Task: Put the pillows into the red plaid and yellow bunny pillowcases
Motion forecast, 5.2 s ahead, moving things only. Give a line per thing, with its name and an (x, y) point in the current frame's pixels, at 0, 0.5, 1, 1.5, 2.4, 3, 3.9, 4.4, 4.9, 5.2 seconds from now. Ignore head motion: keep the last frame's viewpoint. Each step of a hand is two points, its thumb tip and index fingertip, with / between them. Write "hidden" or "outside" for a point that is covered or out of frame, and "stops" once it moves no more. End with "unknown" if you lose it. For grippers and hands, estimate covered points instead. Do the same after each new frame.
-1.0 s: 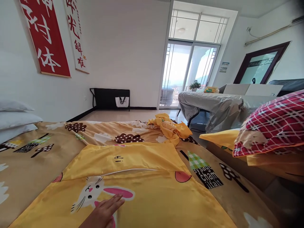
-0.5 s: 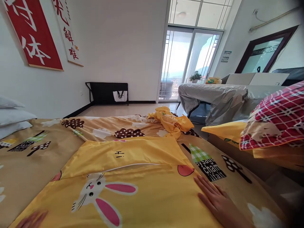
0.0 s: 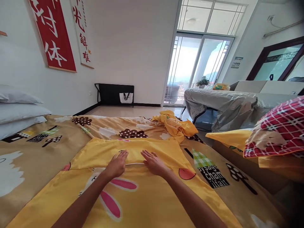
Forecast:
yellow bunny pillowcase: (131, 181) (131, 173) (133, 171) (132, 170) (133, 173) (132, 174) (131, 177) (131, 178) (130, 173) (130, 175)
left hand: (122, 163)/(127, 154) (107, 148)/(105, 143) (92, 140)/(89, 142) (93, 137)/(91, 139) (107, 147)/(106, 142) (95, 156)/(99, 150) unknown
right hand: (144, 161)/(140, 152) (163, 147)/(163, 142) (175, 143)/(179, 141) (176, 140)/(177, 141) (166, 147)/(167, 143) (165, 154)/(163, 149) (194, 179)/(190, 171) outside/(134, 216) (140, 177)/(134, 175) (131, 152)/(131, 148)

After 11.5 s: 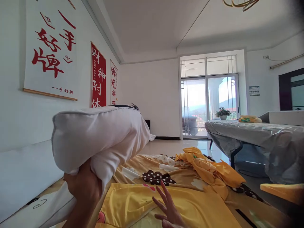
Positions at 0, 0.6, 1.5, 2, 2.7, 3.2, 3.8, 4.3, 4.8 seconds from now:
white pillow with dark trim: hidden (202, 188) (197, 200) (193, 197) (193, 194) (193, 193) (203, 189) (199, 157) (223, 142)

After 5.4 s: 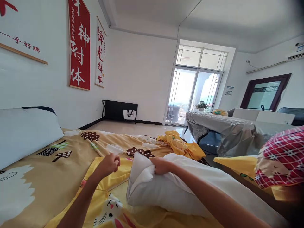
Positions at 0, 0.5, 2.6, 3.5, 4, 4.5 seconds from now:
yellow bunny pillowcase: (119, 199) (112, 207) (108, 213) (111, 207) (109, 209) (110, 205)
white pillow with dark trim: (190, 189) (183, 186) (172, 178) (170, 173) (165, 171) (166, 176)
left hand: (115, 164)/(117, 169) (123, 185)/(126, 181) (127, 171)/(129, 173) (130, 227)/outside outside (122, 217)/(125, 213)
right hand: (156, 171)/(151, 171) (152, 177)/(139, 164) (150, 194)/(139, 188) (150, 164)/(150, 165) (146, 158)/(146, 161) (141, 183)/(134, 179)

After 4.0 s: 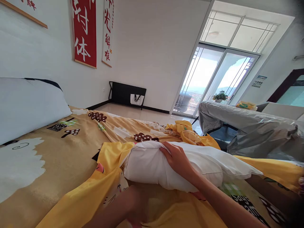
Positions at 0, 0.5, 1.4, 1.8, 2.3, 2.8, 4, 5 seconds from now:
yellow bunny pillowcase: (116, 190) (118, 192) (119, 201) (116, 189) (116, 193) (119, 191) outside (168, 181)
white pillow with dark trim: (183, 166) (183, 171) (183, 173) (186, 172) (184, 174) (191, 180) (232, 208) (251, 206)
left hand: (136, 223)/(136, 215) (132, 208)/(134, 203) (140, 197)/(141, 202) (146, 205)/(146, 206) (163, 205)/(164, 209) (158, 217)/(159, 211) (181, 210)/(183, 208) (149, 148)/(141, 133)
right hand: (160, 148)/(159, 150) (153, 174)/(144, 167) (170, 209)/(151, 178) (166, 183)/(148, 176) (160, 202)/(160, 203) (156, 210)/(158, 210) (173, 213)/(170, 212) (188, 165)/(178, 161)

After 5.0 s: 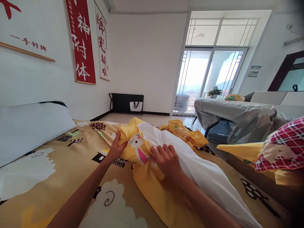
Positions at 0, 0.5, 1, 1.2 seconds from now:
yellow bunny pillowcase: (143, 165) (131, 159) stops
white pillow with dark trim: (197, 172) (182, 165) stops
right hand: (156, 151)/(152, 150) (141, 155)/(143, 157) (145, 152)/(148, 158) (146, 152)/(145, 150)

